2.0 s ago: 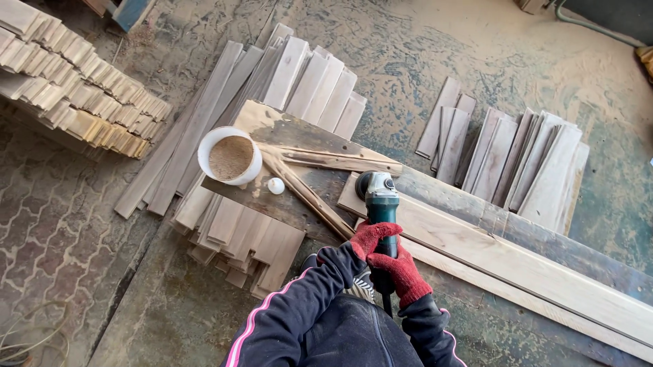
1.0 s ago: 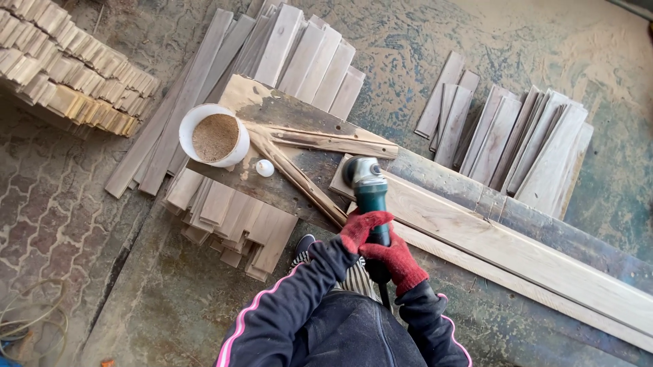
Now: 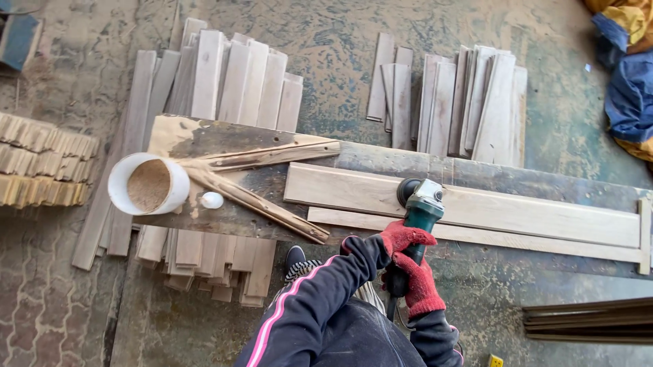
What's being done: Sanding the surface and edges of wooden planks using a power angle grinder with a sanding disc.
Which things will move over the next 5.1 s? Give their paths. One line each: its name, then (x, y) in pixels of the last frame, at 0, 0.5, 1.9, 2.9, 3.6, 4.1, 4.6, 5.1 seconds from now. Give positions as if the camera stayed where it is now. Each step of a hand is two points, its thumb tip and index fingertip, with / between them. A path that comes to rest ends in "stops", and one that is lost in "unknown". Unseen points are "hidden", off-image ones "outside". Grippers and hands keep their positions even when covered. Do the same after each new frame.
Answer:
teal angle grinder: (419, 217) (332, 206) (341, 227) (375, 226) (372, 225) (321, 219) (412, 215) (370, 207)
left hand: (427, 240)/(422, 235) (347, 222)/(349, 219) (362, 239)/(358, 236) (387, 243)/(380, 236) (363, 221)/(380, 237) (339, 236)/(346, 224) (421, 229)/(414, 228) (386, 220)/(379, 216)
right hand: (398, 257)/(397, 253) (333, 256)/(337, 236) (334, 278)/(345, 266) (363, 264)/(368, 270) (358, 265)/(364, 269) (321, 261)/(332, 259) (399, 251)/(403, 260) (362, 245)/(370, 251)

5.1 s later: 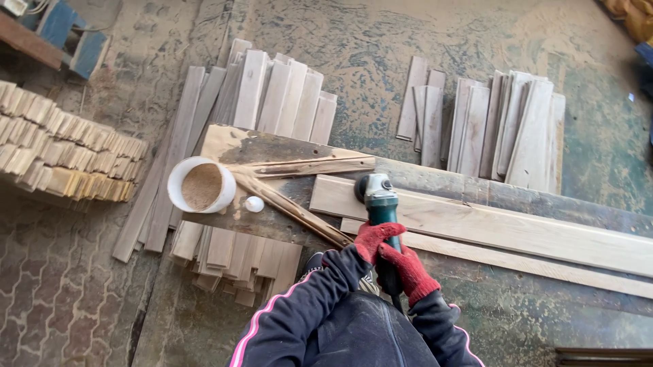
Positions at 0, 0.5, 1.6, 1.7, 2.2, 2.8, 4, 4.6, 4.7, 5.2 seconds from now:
teal angle grinder: (382, 213) (358, 207) (349, 209) (344, 209) (350, 208) (347, 207) (366, 209) (398, 217) (414, 222) (379, 213)
left hand: (398, 227)/(391, 224) (377, 220)/(372, 218) (367, 221)/(363, 218) (363, 219)/(358, 217) (370, 219)/(364, 216) (368, 218)/(362, 215) (381, 225)/(377, 223) (413, 234)/(406, 229) (428, 241)/(420, 233) (395, 227)/(389, 223)
right hand: (371, 248)/(379, 255) (350, 242)/(359, 249) (337, 245)/(350, 252) (334, 243)/(347, 250) (339, 243)/(352, 251) (334, 242)/(348, 251) (369, 242)/(367, 249) (380, 248)/(385, 259) (396, 251)/(398, 262) (365, 245)/(373, 253)

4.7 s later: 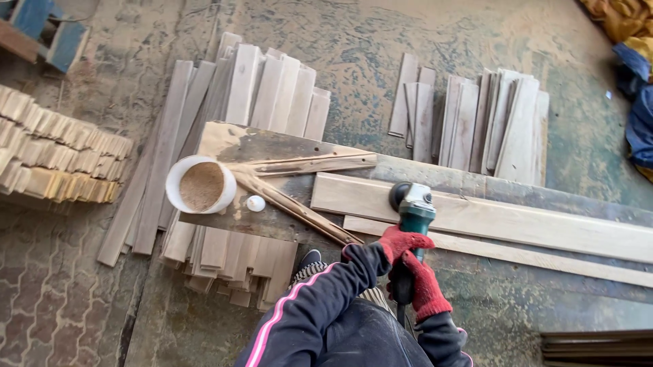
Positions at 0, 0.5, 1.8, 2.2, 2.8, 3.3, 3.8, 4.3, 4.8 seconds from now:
teal angle grinder: (413, 221) (378, 213) (422, 220) (436, 232) (359, 215) (372, 216) (438, 240) (358, 220) (367, 226)
left hand: (426, 240)/(417, 233) (393, 226)/(386, 222) (432, 235)/(423, 230) (450, 255)/(440, 247) (372, 221)/(370, 226) (386, 224)/(382, 228) (453, 264)/(443, 256) (374, 230)/(368, 232) (381, 234)/(376, 236)
right hand: (397, 251)/(399, 263) (367, 246)/(374, 253) (408, 249)/(411, 261) (430, 265)/(418, 270) (351, 250)/(359, 257) (365, 253)/(371, 260) (434, 277)/(426, 280) (351, 256)/(359, 264) (352, 262)/(361, 273)

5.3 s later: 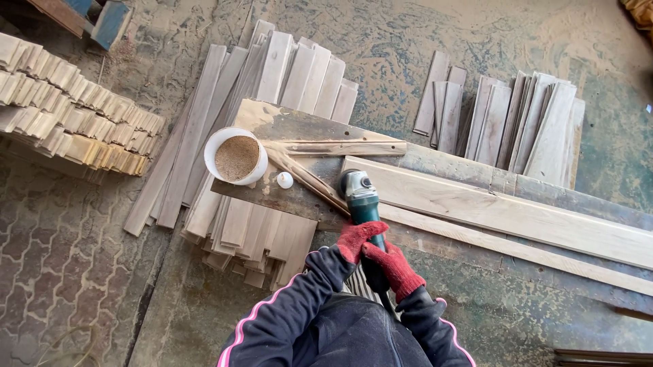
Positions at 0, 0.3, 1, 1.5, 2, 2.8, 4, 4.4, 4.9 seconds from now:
teal angle grinder: (364, 211) (387, 211) (388, 215) (362, 203) (464, 233) (374, 201) (407, 228) (447, 242) (421, 233)
left hand: (382, 222)/(380, 225) (397, 218)/(391, 225) (402, 229)/(395, 225) (383, 219)/(378, 211) (474, 257)/(463, 250) (386, 212)/(381, 210) (426, 244)/(416, 239) (451, 256)/(440, 250) (432, 250)/(425, 244)
right hand: (355, 248)/(365, 255) (373, 246)/(381, 258) (374, 250)/(385, 262) (356, 239)/(366, 245) (452, 261)/(435, 267) (366, 236)/(371, 241) (400, 266)/(403, 270) (435, 271)/(434, 280) (411, 268)/(414, 276)

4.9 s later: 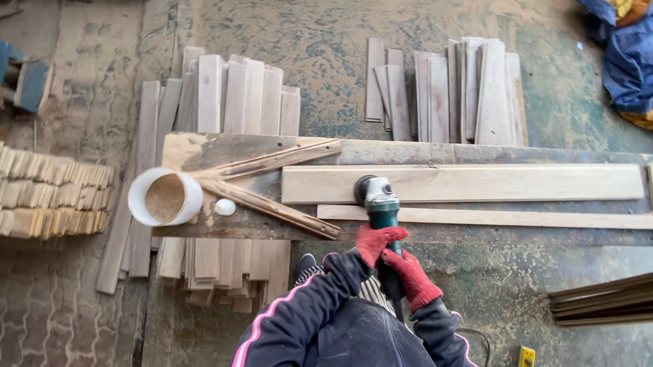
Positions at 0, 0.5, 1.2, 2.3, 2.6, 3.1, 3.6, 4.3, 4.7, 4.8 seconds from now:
teal angle grinder: (383, 217) (337, 209) (394, 204) (420, 204) (373, 212) (442, 213) (392, 211) (430, 206) (356, 203) (354, 202)
left hand: (398, 232)/(392, 227) (356, 217)/(351, 217) (407, 216)/(398, 217) (430, 214)/(420, 212) (393, 214)/(385, 212) (454, 221)/(444, 217) (413, 212)/(404, 214) (447, 214)/(434, 210) (376, 202)/(369, 204) (374, 203)/(367, 204)
right hand: (376, 253)/(381, 261) (334, 248)/(346, 256) (388, 242)/(394, 252) (423, 241)/(427, 247) (380, 250)/(385, 251) (435, 243)/(435, 253) (404, 250)/(407, 251) (428, 247)/(431, 248) (368, 245)/(374, 244) (367, 245)/(374, 244)

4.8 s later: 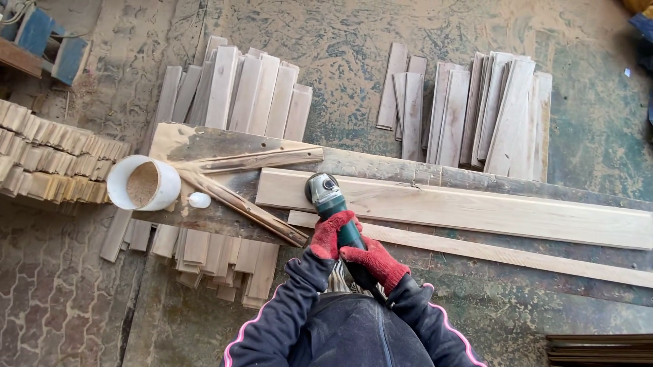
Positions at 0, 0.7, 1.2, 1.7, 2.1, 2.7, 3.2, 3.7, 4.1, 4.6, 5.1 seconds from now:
teal angle grinder: (334, 211) (355, 211) (356, 211) (336, 220) (396, 222) (332, 223) (373, 224) (339, 216) (429, 221) (413, 223) (315, 214)
left hand: (356, 213)/(352, 214) (377, 217)/(370, 215) (374, 219)/(370, 216) (360, 223)/(354, 222) (411, 230)/(404, 225) (355, 228)/(349, 226) (393, 238)/(385, 232) (357, 215)/(353, 217) (442, 231)/(433, 226) (427, 230)/(417, 224) (335, 221)/(331, 222)
right hand: (337, 256)/(348, 256) (356, 253)/(364, 257) (350, 255)/(359, 259) (342, 262)/(352, 262) (383, 263)/(389, 268) (336, 269)/(344, 265) (370, 271)/(378, 272) (342, 257)/(353, 256) (417, 258)/(422, 265) (394, 259)/(401, 266) (306, 255)/(319, 255)

